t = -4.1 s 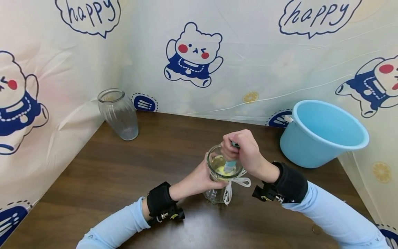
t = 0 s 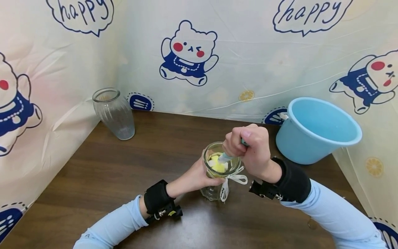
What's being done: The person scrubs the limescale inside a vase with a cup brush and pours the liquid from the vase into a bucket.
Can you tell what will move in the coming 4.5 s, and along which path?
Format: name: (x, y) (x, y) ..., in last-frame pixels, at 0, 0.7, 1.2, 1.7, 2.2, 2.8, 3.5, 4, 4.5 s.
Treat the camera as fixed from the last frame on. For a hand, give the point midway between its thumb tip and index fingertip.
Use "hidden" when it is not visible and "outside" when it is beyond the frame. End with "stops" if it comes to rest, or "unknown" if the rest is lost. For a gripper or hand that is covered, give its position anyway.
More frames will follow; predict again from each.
yellow sponge cup brush with teal handle: (224, 158) (219, 164) (219, 164) (229, 147) (227, 151) (222, 158) (227, 141) (231, 144) (227, 150)
right hand: (238, 140) (237, 134) (238, 131) (250, 102) (240, 104) (226, 113) (240, 92) (260, 101) (258, 111)

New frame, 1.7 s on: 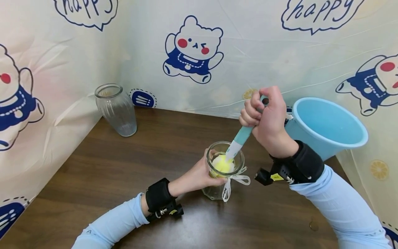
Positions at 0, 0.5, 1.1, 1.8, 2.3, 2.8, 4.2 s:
yellow sponge cup brush with teal handle: (234, 147) (232, 152) (227, 159) (232, 142) (236, 145) (232, 150) (235, 151)
right hand: (258, 102) (247, 104) (232, 113) (247, 91) (267, 102) (265, 111) (268, 119)

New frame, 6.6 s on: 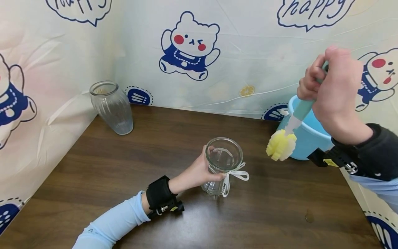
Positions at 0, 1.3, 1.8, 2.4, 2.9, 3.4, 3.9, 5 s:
yellow sponge cup brush with teal handle: (293, 124) (299, 171) (295, 175) (290, 176) (288, 178) stops
right hand: (318, 64) (270, 131) (268, 137) (263, 141) (258, 150) (259, 158) (257, 151) (215, 171)

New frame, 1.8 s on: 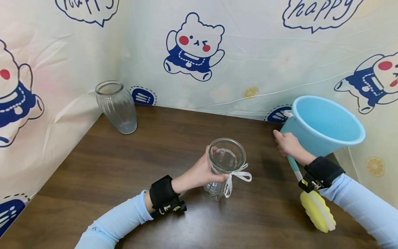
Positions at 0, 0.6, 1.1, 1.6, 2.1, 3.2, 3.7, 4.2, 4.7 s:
clear glass vase with white ribbon: (223, 170) (223, 170) (222, 170) (223, 170) (222, 170) (223, 170) (223, 170) (233, 163) (258, 133)
yellow sponge cup brush with teal handle: (299, 177) (294, 177) (292, 180) (289, 182) (289, 182) (312, 186) stops
left hand: (218, 162) (218, 162) (218, 162) (218, 162) (218, 163) (217, 161) (219, 160) (228, 154) (257, 122)
right hand: (272, 138) (267, 143) (261, 152) (262, 159) (260, 153) (218, 172) (216, 170) (224, 161) (249, 131)

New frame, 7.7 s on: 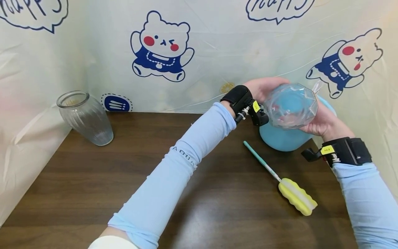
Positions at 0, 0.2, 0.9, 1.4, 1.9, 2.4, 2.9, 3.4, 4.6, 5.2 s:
clear glass vase with white ribbon: (291, 106) (291, 106) (294, 106) (292, 109) (294, 102) (293, 96) (283, 102) (259, 116) (210, 131) (181, 120)
left hand: (287, 91) (286, 90) (288, 90) (293, 90) (290, 90) (285, 85) (271, 91) (250, 110) (202, 125) (172, 114)

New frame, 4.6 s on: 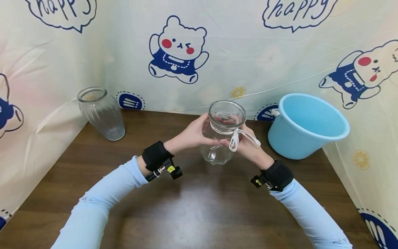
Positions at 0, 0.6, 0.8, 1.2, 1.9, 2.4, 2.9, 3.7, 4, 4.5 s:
clear glass vase with white ribbon: (221, 133) (193, 121) (185, 114) (168, 106) (151, 104) (149, 108) (149, 112) stops
left hand: (214, 126) (185, 114) (175, 108) (159, 101) (142, 98) (139, 102) (139, 107) (136, 107) (131, 106) (112, 98)
right hand: (218, 128) (191, 115) (183, 111) (167, 103) (152, 102) (149, 106) (150, 112) (147, 114) (150, 111) (134, 103)

